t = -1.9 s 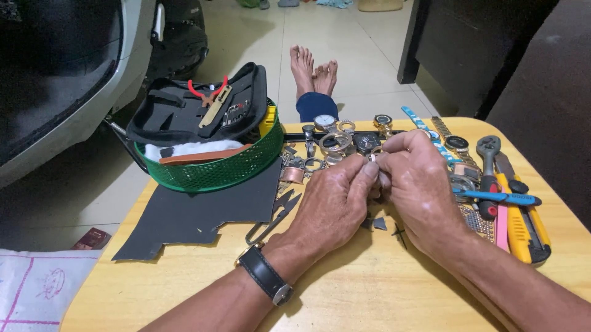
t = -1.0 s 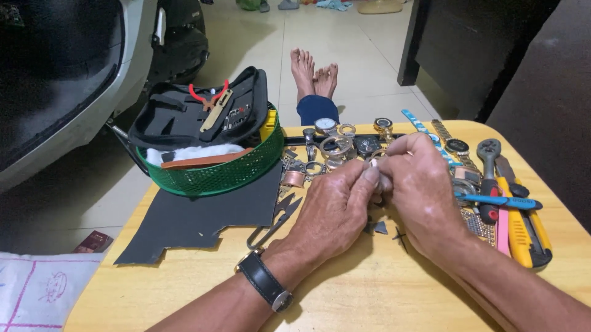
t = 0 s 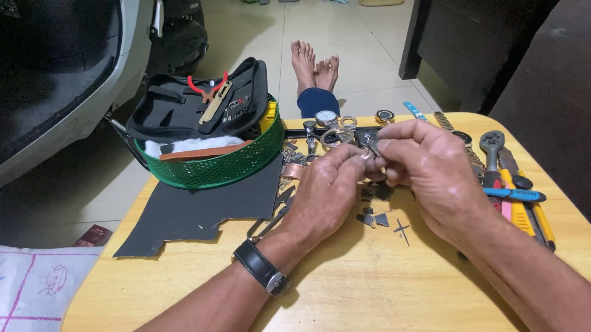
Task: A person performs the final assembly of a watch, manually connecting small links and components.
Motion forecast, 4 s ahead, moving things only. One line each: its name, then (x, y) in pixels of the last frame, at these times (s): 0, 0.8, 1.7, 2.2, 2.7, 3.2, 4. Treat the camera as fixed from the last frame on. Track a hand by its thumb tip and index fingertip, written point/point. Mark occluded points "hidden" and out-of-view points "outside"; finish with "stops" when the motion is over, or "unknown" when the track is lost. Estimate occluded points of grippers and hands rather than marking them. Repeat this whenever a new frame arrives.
left hand: (357, 159)/(370, 168) (366, 166)/(374, 172) (361, 152)/(374, 157) (367, 168)/(375, 180) (359, 157)/(372, 166) (354, 155)/(371, 168) (364, 162)/(365, 178)
right hand: (385, 147)/(381, 135) (384, 151)/(387, 132) (387, 148)/(393, 127) (388, 148)/(395, 128) (389, 146)/(395, 127) (388, 147)/(387, 132) (385, 151)/(387, 132)

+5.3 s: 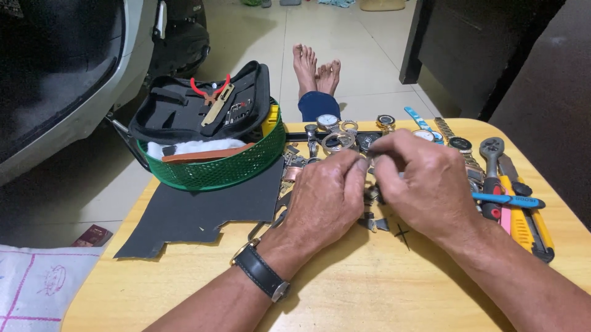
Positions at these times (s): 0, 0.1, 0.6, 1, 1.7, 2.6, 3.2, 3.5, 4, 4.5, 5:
small metal watch case: (366, 160) hidden hidden hidden hidden hidden (359, 153) (372, 157) (371, 157) (377, 163) (380, 162)
small dark sandpaper piece: (373, 154) (378, 147) (368, 150) (367, 153) (368, 152) (364, 155) (380, 151) (378, 148) (377, 160) (380, 156) (389, 148)
left hand: (359, 166)/(364, 177) (350, 156)/(357, 154) (360, 159)/(366, 159) (357, 160)/(363, 162) (358, 154)/(364, 158) (357, 159)/(363, 163) (354, 153)/(352, 124) (365, 163)/(369, 157) (375, 176)/(381, 163) (370, 172)/(378, 167) (370, 171)/(382, 170)
right hand: (387, 157)/(376, 150) (388, 154)/(387, 139) (377, 162)/(380, 140) (378, 156)/(373, 154) (380, 155)/(374, 151) (372, 165)/(367, 155) (392, 151)/(393, 148) (387, 155)/(390, 145) (387, 156)/(386, 154) (386, 159)/(387, 153) (396, 148)/(393, 143)

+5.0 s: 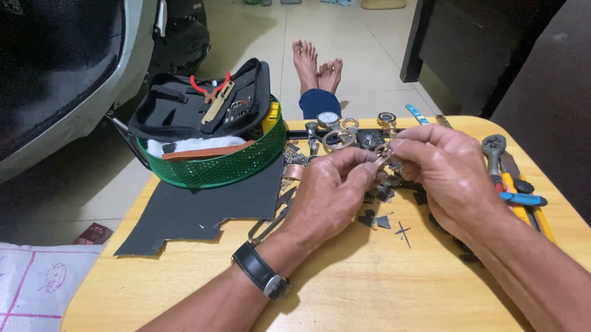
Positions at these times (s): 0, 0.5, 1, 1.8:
small dark sandpaper piece: (391, 146) (380, 150) (379, 152) (382, 157)
right hand: (398, 146)/(394, 140) (390, 149)/(387, 144) stops

